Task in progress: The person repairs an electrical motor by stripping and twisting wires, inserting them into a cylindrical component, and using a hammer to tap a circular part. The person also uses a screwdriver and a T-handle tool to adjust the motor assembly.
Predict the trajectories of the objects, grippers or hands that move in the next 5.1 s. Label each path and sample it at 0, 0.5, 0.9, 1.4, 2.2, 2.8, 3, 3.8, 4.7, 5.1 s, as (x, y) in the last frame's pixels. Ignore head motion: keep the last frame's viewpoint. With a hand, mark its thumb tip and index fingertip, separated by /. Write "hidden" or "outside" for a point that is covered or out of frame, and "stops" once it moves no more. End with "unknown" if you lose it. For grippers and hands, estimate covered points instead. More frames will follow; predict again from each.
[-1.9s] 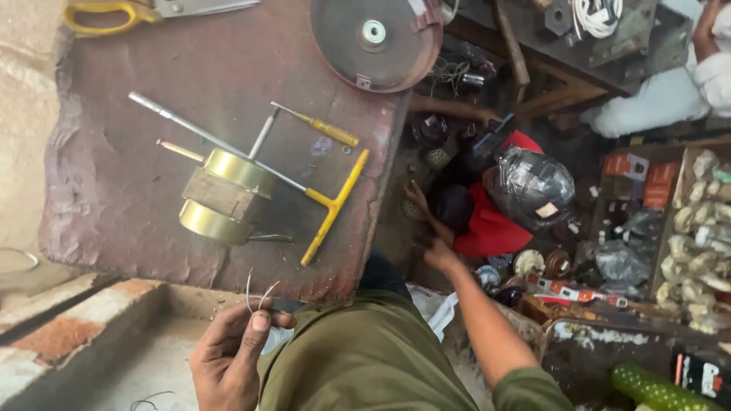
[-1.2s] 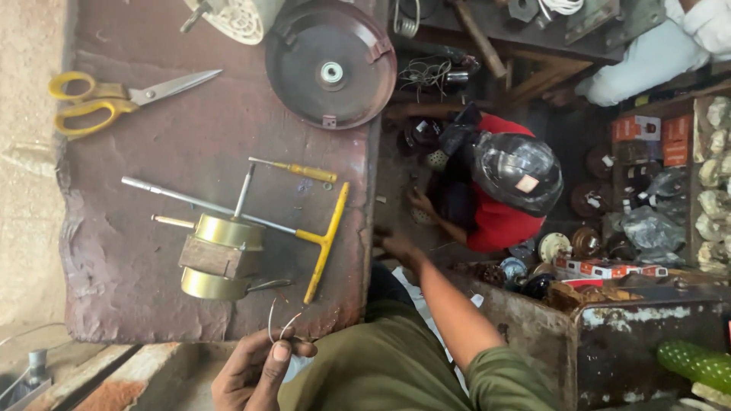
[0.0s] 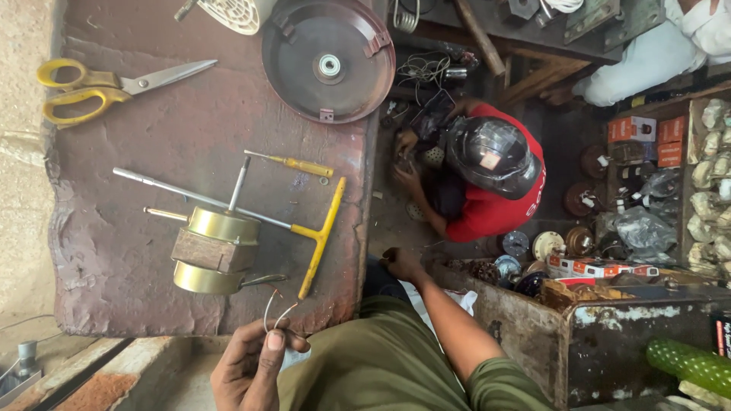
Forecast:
white cylindrical capacitor with two leads: (292, 356) (277, 372) (271, 367) (274, 367) (275, 362) (276, 361) (277, 362) (277, 359) (273, 358) (261, 359)
left hand: (275, 339)/(281, 323) (263, 344)/(269, 335) (252, 345)/(262, 329) (253, 344)/(264, 328) (251, 340)/(261, 325) (254, 339)/(261, 325) (254, 339)/(263, 326) (254, 336)/(262, 323) (253, 340)/(259, 326) (232, 348)/(238, 329)
right hand: (381, 262)/(386, 255) (383, 262)/(386, 257) (389, 264)/(391, 260) (390, 263)/(392, 258) (388, 260)/(388, 256) (385, 262)/(387, 258) (387, 260)/(387, 255) (388, 261)/(386, 257) (385, 259)/(385, 256) (400, 255)/(399, 246)

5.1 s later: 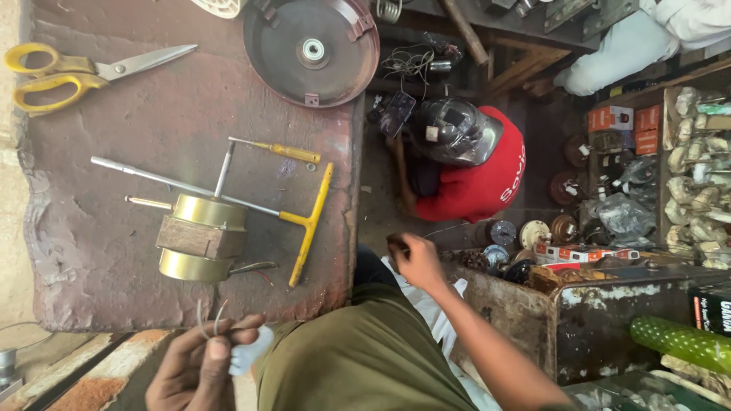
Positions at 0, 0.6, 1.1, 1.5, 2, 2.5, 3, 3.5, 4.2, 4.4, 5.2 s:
white cylindrical capacitor with two leads: (250, 352) (304, 347) (306, 339) (320, 337) (323, 363) (308, 349) (320, 343) (304, 369) (242, 371) (247, 379) (250, 367)
left hand: (220, 341)/(227, 322) (275, 333)/(274, 307) (291, 341)/(285, 324) (285, 332)/(282, 315) (317, 387)/(305, 353) (321, 361)/(294, 344) (311, 347)/(307, 323) (311, 362)/(307, 353) (259, 353)/(248, 343) (263, 348)/(253, 338) (266, 337)/(255, 327)
right hand: (391, 246)/(389, 238) (318, 368)/(303, 331) (312, 364)/(295, 325) (323, 359)/(315, 325) (341, 376)/(312, 347) (321, 359)/(298, 326) (331, 346)/(314, 321) (321, 318)/(311, 311) (290, 277)/(287, 269) (287, 270)/(287, 264) (289, 282)/(286, 274)

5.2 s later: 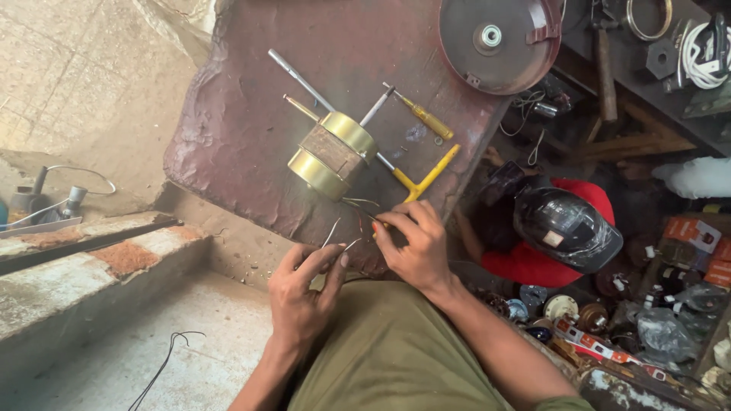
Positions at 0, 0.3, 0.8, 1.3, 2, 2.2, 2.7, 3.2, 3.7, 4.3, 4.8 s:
white cylindrical capacitor with two leads: (320, 274) (344, 241) (340, 241) hidden hidden hidden hidden hidden hidden hidden hidden
left hand: (343, 257)/(340, 243) (362, 238)/(364, 214) (363, 231)/(367, 210) (367, 231)/(376, 205) (370, 213)/(374, 196) (372, 217)/(375, 201) (369, 225)/(375, 209) (365, 228)/(374, 206) (363, 228)/(376, 211) (351, 222)/(361, 206) (353, 235)/(360, 216)
right hand: (378, 223)/(381, 215) (382, 228)/(387, 220) (385, 217)/(388, 210) (389, 215)/(392, 206) (391, 206)/(388, 198) (392, 207)/(391, 199) (394, 216)/(392, 203) (389, 212)/(383, 209) (380, 222)/(382, 216) (373, 226)/(380, 207) (374, 225)/(373, 221)

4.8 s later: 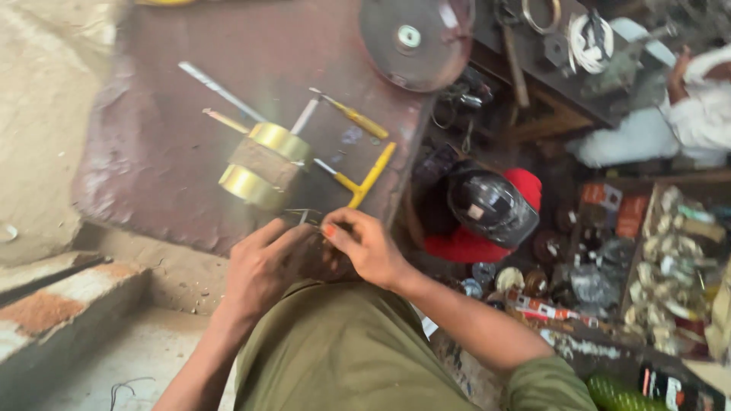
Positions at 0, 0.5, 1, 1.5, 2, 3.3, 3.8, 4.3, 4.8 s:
white cylindrical capacitor with two leads: hidden hidden hidden (265, 283) (251, 294) hidden hidden hidden hidden
left hand: (307, 247)/(311, 226) (320, 253)/(321, 234) (316, 249)/(313, 235) (288, 261)/(284, 245) (272, 264)/(270, 250) (308, 236)/(301, 222) (312, 253)/(313, 226) (310, 250)/(315, 226) (320, 258)/(320, 230)
right hand: (327, 232)/(325, 229) (341, 233)/(340, 237) (336, 228)/(333, 224) (315, 251)/(321, 232) (328, 227)/(328, 219) (321, 223)/(316, 213) (340, 218)/(335, 223) (334, 230)/(334, 221) (343, 235)/(340, 224)

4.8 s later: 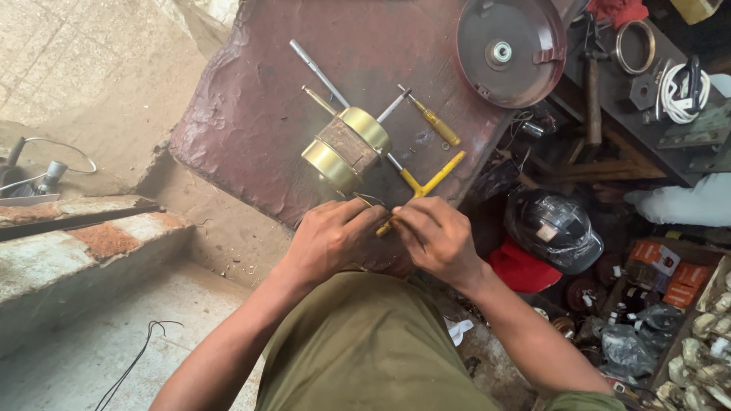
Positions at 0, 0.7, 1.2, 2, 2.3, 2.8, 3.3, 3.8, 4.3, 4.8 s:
white cylindrical capacitor with two leads: hidden hidden hidden hidden hidden (332, 219) (336, 220) (340, 226) (333, 231) (301, 224)
left hand: (374, 239)/(382, 212) (374, 248)/(382, 214) (374, 240)/(379, 210) (366, 220)/(379, 200) (365, 223)/(377, 203) (363, 201)/(363, 191) (370, 203)/(374, 185) (351, 207)/(355, 191) (329, 218)/(321, 206) (305, 233)/(274, 204)
right hand: (400, 224)/(402, 212) (394, 212)/(391, 210) (394, 218)/(396, 207) (393, 210)/(398, 204) (388, 204)/(391, 206) (398, 198)/(401, 195) (390, 214)/(388, 205) (385, 193)/(391, 198) (369, 150)/(316, 123) (346, 189)/(304, 106)

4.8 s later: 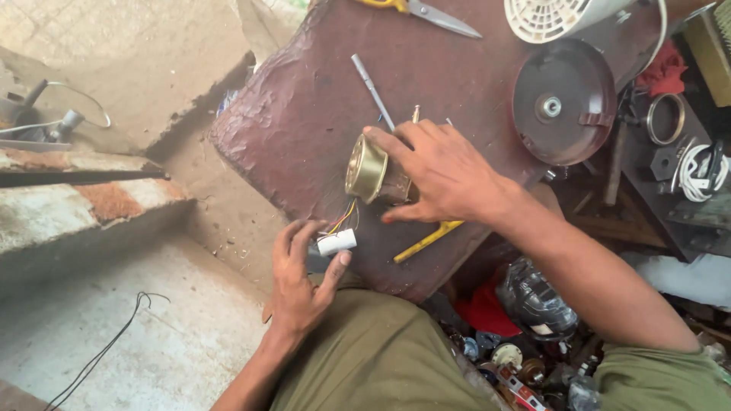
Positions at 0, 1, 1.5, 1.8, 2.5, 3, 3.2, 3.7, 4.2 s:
white cylindrical capacitor with two leads: (337, 242) (353, 208) (353, 208) (361, 207) (363, 207) (358, 214) (358, 218) (360, 213) (365, 213)
brass-coloured electric motor: (386, 169) (404, 155) (409, 158) stops
left hand: (343, 254)/(319, 221) (319, 188)/(319, 170) (354, 198)/(355, 182) (347, 172)/(348, 158) (345, 187)/(355, 169) (312, 180)/(313, 169) (357, 230)/(358, 209) (341, 212)/(337, 199) (372, 227)/(356, 218)
right hand: (392, 217)/(369, 131) (404, 201)/(380, 127) (411, 219)/(417, 203) (392, 205)/(394, 189) (394, 209)/(398, 193) (381, 228)/(387, 208) (372, 227)/(376, 214) (380, 221)/(385, 217) (380, 227)/(386, 221)

